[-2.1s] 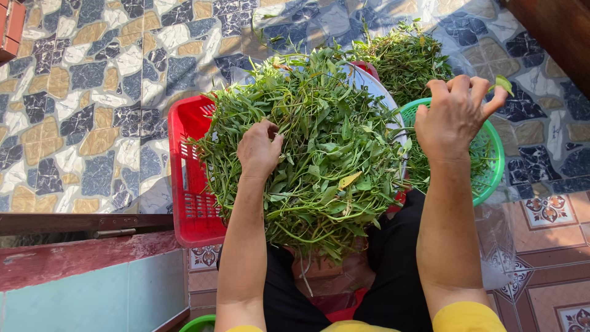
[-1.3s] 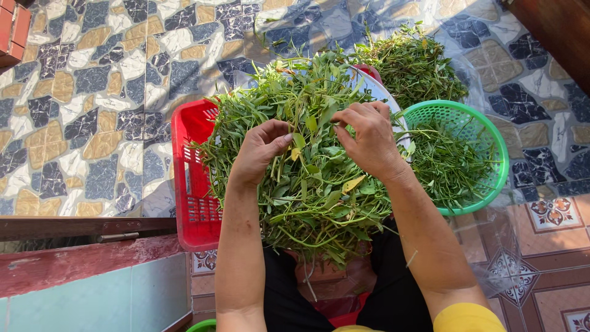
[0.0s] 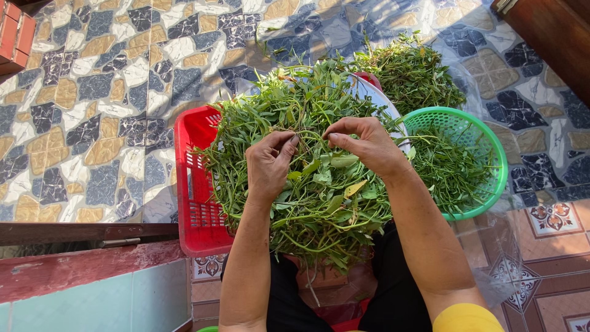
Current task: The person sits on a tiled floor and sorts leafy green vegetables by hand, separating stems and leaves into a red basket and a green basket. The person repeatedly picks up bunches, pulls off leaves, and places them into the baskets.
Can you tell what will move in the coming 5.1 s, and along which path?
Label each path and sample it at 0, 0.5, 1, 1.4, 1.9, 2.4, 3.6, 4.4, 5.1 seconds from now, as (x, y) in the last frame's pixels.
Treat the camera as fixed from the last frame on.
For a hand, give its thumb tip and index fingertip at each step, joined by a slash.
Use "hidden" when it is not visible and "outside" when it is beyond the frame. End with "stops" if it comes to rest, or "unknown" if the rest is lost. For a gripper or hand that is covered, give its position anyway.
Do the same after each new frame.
thin leafy green stem: (311, 135) (314, 139) (310, 140) (308, 140) (309, 143) (318, 143) (302, 111) (324, 150) (323, 131)
left hand: (296, 139)/(297, 134) (302, 143)/(300, 137) (288, 141)/(288, 150) (288, 140)/(287, 150) (292, 150)/(294, 151) (313, 147)/(314, 149) (277, 127)/(284, 120) (314, 158)/(315, 151) (319, 143)/(320, 140)
right hand: (330, 139)/(325, 136) (327, 148)/(326, 145) (352, 115)/(353, 114) (326, 143)/(326, 137) (340, 124)/(346, 121) (326, 133)/(324, 133) (368, 111)/(365, 104) (415, 86)/(408, 86) (350, 126)/(348, 113)

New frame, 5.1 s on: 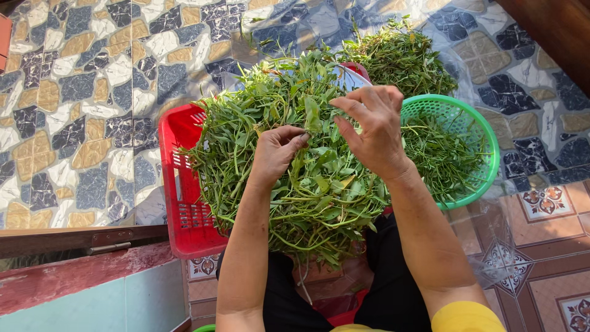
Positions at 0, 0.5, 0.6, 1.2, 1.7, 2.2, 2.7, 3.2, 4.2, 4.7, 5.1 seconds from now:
long leafy green stem: hidden hidden hidden (280, 128) (272, 95) (290, 122) (288, 106) (295, 119) (290, 130) (297, 132) (298, 135)
left hand: (307, 137)/(308, 133) (292, 134)/(286, 125) (304, 144)/(294, 130) (297, 147)/(281, 128) (263, 132)/(260, 114) (268, 136)/(267, 131) (253, 133)/(259, 128) (275, 135)/(267, 119) (265, 132)/(270, 127) (266, 136)/(270, 128) (293, 140)/(295, 134)
right hand: (336, 118)/(333, 105) (340, 128)/(338, 120) (349, 132)/(342, 117) (344, 156)/(338, 158) (334, 146)/(330, 130) (320, 125)/(315, 118) (330, 107)/(325, 103) (316, 123)/(318, 121) (312, 139)/(299, 147) (327, 119)/(324, 121) (303, 137)/(301, 130)

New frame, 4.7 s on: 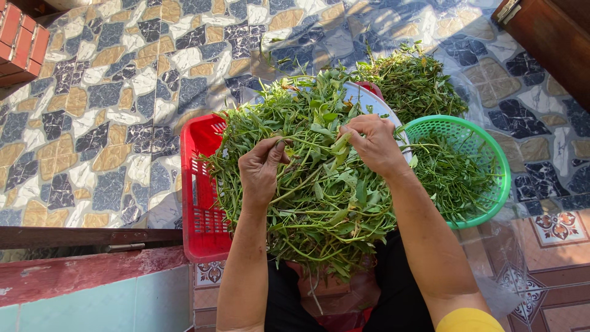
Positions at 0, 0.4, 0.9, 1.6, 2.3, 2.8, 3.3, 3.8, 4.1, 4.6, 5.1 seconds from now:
curved leafy green stem: hidden hidden hidden (313, 114) (321, 120) (318, 125) (302, 123) (311, 120) (305, 117) (307, 127) (308, 129)
left hand: (284, 146)/(288, 140) (310, 152)/(311, 146) (342, 182)/(336, 171) (282, 142)/(283, 140) (283, 149)/(282, 143) (281, 151)/(280, 145) (268, 141)/(267, 138) (279, 148)/(278, 142) (268, 140)/(266, 136) stops
right hand: (342, 133)/(339, 135) (320, 149)/(318, 142) (434, 118)/(430, 111) (346, 148)/(345, 136) (364, 122)/(367, 116) (355, 129)/(352, 121) (349, 131)/(353, 130) (348, 124)/(348, 121) (364, 119)/(362, 117) (366, 121)/(366, 111) (361, 131)/(361, 130)

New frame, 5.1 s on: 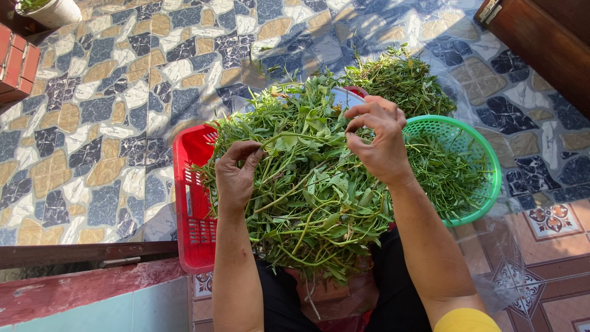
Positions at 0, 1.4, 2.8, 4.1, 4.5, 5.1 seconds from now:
curved leafy green stem: (297, 136) (304, 151) (306, 151) (300, 148) (306, 146) hidden
left hand: (261, 152)/(260, 146) (299, 154)/(298, 152) (303, 157)/(302, 151) (293, 161)/(290, 160) (294, 165)/(294, 160) (287, 157)/(282, 150)
right hand: (349, 135)/(349, 134) (363, 116)/(360, 117) (318, 151)/(306, 141) (359, 117)/(364, 123) (324, 146)/(314, 143) (421, 112)/(420, 104)

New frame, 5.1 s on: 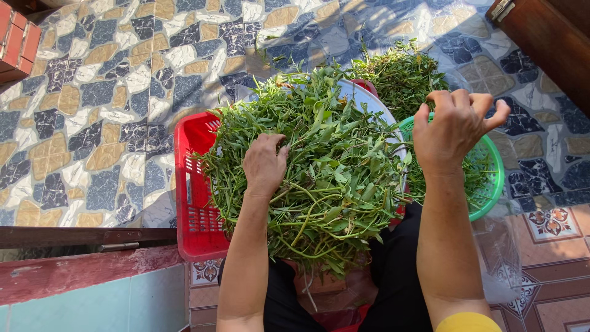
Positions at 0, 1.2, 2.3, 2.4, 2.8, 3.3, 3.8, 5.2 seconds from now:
green sprig with a large pointed leaf: hidden (301, 129) (303, 128) (304, 129) (307, 130) (292, 132) (278, 127) (274, 123)
left hand: (291, 150)/(285, 142) (291, 147)/(284, 142) (287, 147)/(281, 144) (289, 148)/(282, 145) (290, 150)/(284, 147) (282, 150)/(276, 147) (276, 150)/(270, 146) (267, 142)/(259, 141)
right hand: (429, 108)/(429, 101) (327, 138)/(327, 131) (329, 137)/(335, 116) (331, 134)/(334, 118) (334, 132)/(337, 121) (364, 112)/(368, 111) (353, 122)/(356, 110) (321, 139)/(326, 131)

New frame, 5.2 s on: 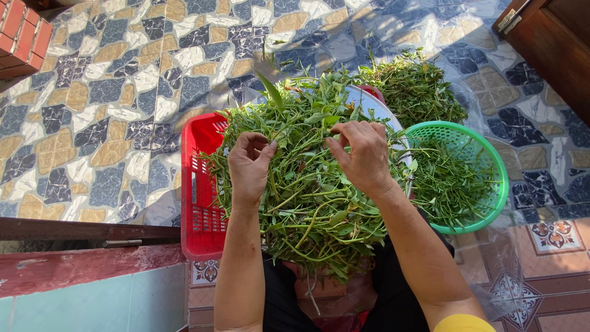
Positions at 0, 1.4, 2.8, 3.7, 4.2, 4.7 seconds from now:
green sprig with a large pointed leaf: (283, 124) (329, 143) hidden hidden hidden hidden
branched leafy green sprig: hidden hidden (309, 136) (312, 136) (313, 121) (318, 133)
left hand: (276, 143)/(268, 142) (319, 170)/(316, 164) (283, 150)/(283, 146) (288, 151)/(286, 147) (279, 147)/(276, 141) (285, 154)/(285, 147)
right hand: (329, 142)/(334, 134) (387, 110)/(387, 112) (326, 140)/(328, 136) (335, 135)/(335, 132) (354, 121)/(356, 118) (348, 123)/(348, 117)

